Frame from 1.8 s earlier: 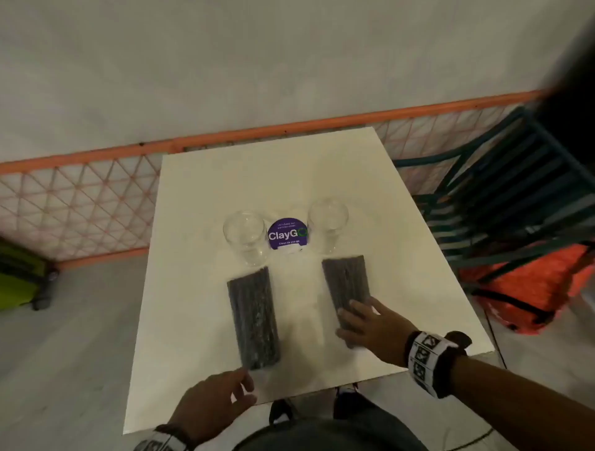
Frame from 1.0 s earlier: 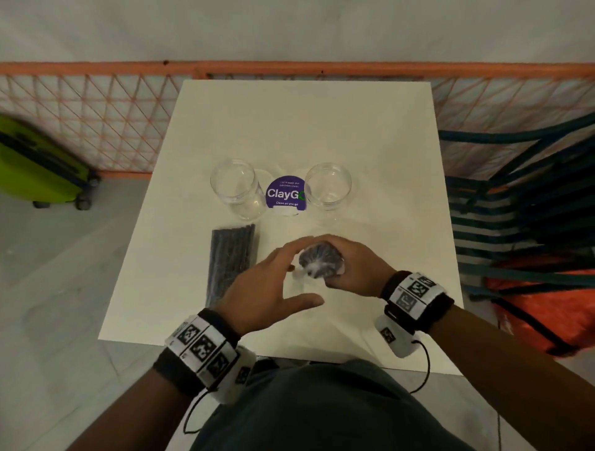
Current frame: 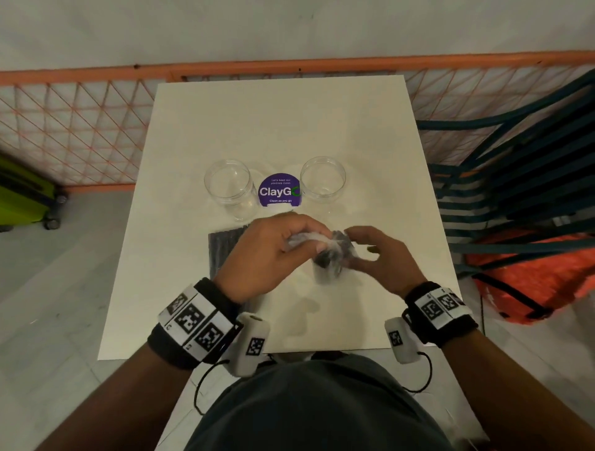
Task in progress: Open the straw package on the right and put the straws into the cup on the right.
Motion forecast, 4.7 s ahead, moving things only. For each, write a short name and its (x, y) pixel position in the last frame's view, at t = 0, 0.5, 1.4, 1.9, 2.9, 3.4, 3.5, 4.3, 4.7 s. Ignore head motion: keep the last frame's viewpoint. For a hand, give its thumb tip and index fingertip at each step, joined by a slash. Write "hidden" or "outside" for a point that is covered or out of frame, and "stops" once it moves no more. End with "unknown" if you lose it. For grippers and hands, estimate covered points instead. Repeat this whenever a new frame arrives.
bundle of thin black straws: (332, 256) (313, 259) (334, 264) (324, 250) (320, 243) (327, 247) (327, 244) (330, 240) (333, 239)
clear plastic straw bag: (328, 251) (313, 250) (335, 237) (332, 227) (311, 234) (324, 239) (326, 241) (327, 256) (326, 256)
left hand: (318, 241)/(328, 235) (323, 224)/(333, 216) (321, 202)/(330, 165) (340, 213)/(324, 153) (323, 255)/(312, 241) (338, 264)/(329, 241) (333, 259)/(325, 240) (324, 262)/(323, 244) (329, 273)/(325, 254)
right hand: (342, 261)/(347, 234) (351, 247)/(350, 234) (349, 257)/(342, 234) (319, 258)/(334, 239) (320, 257)/(322, 232) (319, 276)/(326, 251) (320, 273)/(327, 232) (325, 266)/(325, 227) (311, 264)/(320, 247)

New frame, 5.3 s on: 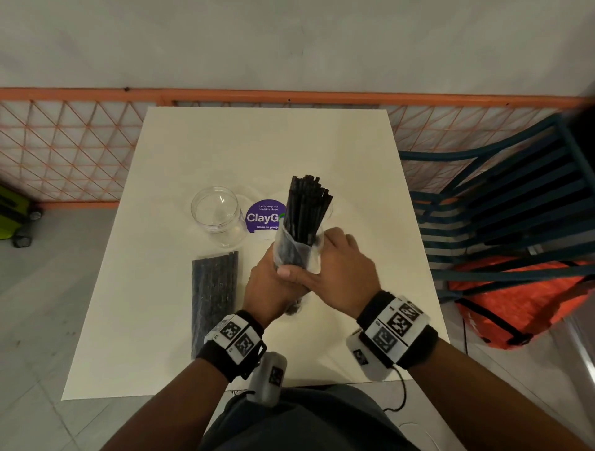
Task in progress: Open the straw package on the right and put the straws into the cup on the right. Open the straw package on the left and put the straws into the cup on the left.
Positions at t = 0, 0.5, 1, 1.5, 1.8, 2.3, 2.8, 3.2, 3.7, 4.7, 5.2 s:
bundle of thin black straws: (299, 232) (285, 268) (313, 158) (329, 165) (324, 174) (315, 199) stops
bundle of thick black straws: (214, 299) (214, 299) (214, 299) (214, 299) (214, 299) (214, 299) (214, 299) (214, 299) (214, 299) (89, 336) (56, 331)
clear plastic straw bag: (294, 254) (279, 275) (301, 149) (345, 129) (341, 131) (399, 126) (463, 158) hidden hidden hidden hidden
clear plastic straw bag: (214, 299) (214, 299) (214, 299) (214, 299) (214, 299) (214, 299) (214, 299) (214, 299) (214, 299) (88, 334) (52, 335)
left hand: (307, 276)/(297, 263) (288, 299)/(285, 268) (279, 142)/(289, 133) (259, 241)/(262, 229) (234, 297)/(234, 282) (244, 302)/(243, 285) (251, 305)/(252, 290) (245, 311)/(246, 298) (208, 319)/(193, 313) (189, 304)/(189, 281) (179, 301)/(186, 277)
right hand: (281, 271)/(308, 247) (294, 266)/(263, 232) (295, 186)/(305, 165) (306, 173)/(318, 165) (298, 176)/(316, 166) (336, 150)/(341, 148) (387, 193)/(384, 195) (342, 293)/(361, 314) (355, 285)/(369, 273) (208, 316)/(227, 280) (184, 321)/(217, 261)

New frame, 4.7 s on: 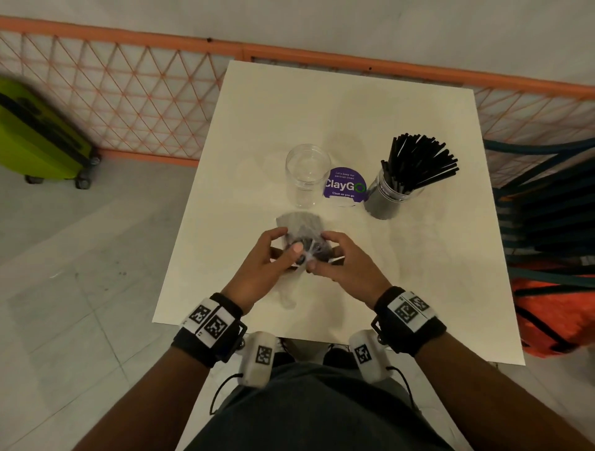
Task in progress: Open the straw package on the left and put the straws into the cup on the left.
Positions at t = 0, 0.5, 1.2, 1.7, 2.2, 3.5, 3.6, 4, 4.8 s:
bundle of thick black straws: (304, 242) (312, 233) (301, 240) (310, 228) (308, 227) (316, 231) (316, 231) (312, 229) (307, 235)
clear plastic straw bag: (303, 240) (308, 235) (300, 225) (306, 217) (310, 210) (317, 225) (317, 224) (312, 232) (305, 252)
left hand: (302, 248)/(290, 229) (296, 242)/(302, 222) (302, 195)/(310, 171) (322, 192)/(329, 176) (298, 197)/(331, 158) (316, 249)/(307, 213) (317, 247)/(311, 214) (317, 251)/(305, 214) (310, 264)/(298, 237)
right hand: (308, 264)/(321, 235) (294, 263)/(322, 213) (304, 249)/(310, 214) (311, 246)/(328, 192) (295, 250)/(314, 207) (307, 253)/(317, 232) (304, 255)/(316, 235) (304, 255)/(314, 233) (296, 268)/(309, 236)

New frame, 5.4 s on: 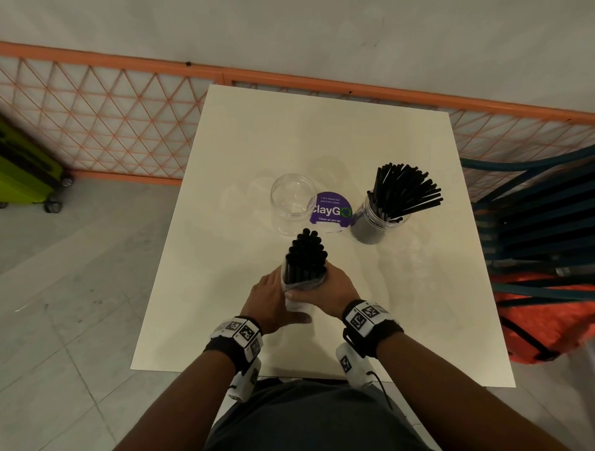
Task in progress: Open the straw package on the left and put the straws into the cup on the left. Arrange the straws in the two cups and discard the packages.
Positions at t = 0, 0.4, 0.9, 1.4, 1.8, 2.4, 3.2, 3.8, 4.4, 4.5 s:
bundle of thick black straws: (305, 260) (305, 251) (279, 260) (282, 261) (287, 158) (312, 155) (297, 188) stops
clear plastic straw bag: (301, 285) (298, 270) (277, 265) (264, 297) (283, 162) (324, 130) (407, 117) (321, 255) (340, 257) (344, 251)
left hand: (312, 318)/(298, 272) (307, 297)/(289, 265) (292, 289)/(291, 275) (293, 281)/(294, 269) (234, 121)/(291, 153) (275, 131)/(283, 145) (244, 243)/(248, 241) (297, 303)/(305, 288) (367, 306)/(358, 297) (372, 305)/(359, 290)
right hand: (287, 292)/(300, 267) (277, 280)/(288, 257) (284, 268)/(300, 238) (270, 254)/(250, 243) (279, 178)/(292, 157) (286, 157)/(310, 144) (356, 146)/(358, 130) (307, 286)/(324, 294) (337, 264)/(348, 265) (334, 250)/(343, 250)

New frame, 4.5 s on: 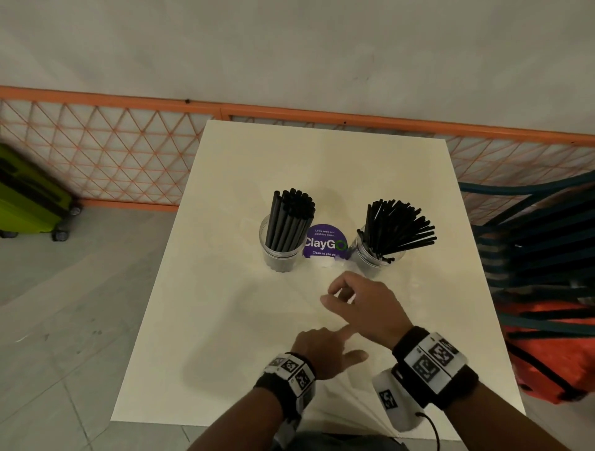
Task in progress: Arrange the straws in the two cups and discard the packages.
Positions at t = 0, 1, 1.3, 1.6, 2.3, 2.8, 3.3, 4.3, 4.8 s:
bundle of thin black straws: (390, 233) (390, 233) (390, 233) (390, 233) (390, 233) (390, 233) (403, 232) (398, 232) (396, 232)
bundle of thick black straws: (288, 226) (296, 213) (297, 215) (297, 215) (298, 223) stops
left hand: (367, 352)/(354, 333) (312, 237)/(299, 207) (311, 233)/(300, 211) (309, 235)/(294, 204) (314, 237)/(271, 187) (398, 279)/(353, 219) (407, 245)/(399, 217) (406, 247)/(399, 219) (403, 246)/(394, 218)
right hand: (321, 296)/(332, 295) (275, 223)/(303, 189) (282, 214)/(305, 199) (282, 213)/(306, 201) (301, 200)/(321, 175) (409, 242)/(439, 211) (393, 235)/(421, 202) (396, 218)/(400, 212) (391, 223)/(406, 203)

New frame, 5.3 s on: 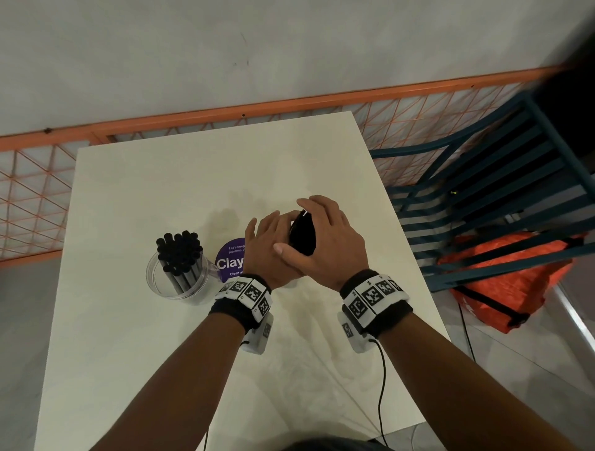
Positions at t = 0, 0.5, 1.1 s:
left hand: (312, 253)/(296, 218) (331, 272)/(293, 208) (298, 400)/(289, 354)
right hand: (278, 243)/(300, 201) (363, 219)/(373, 212) (355, 335)/(339, 295)

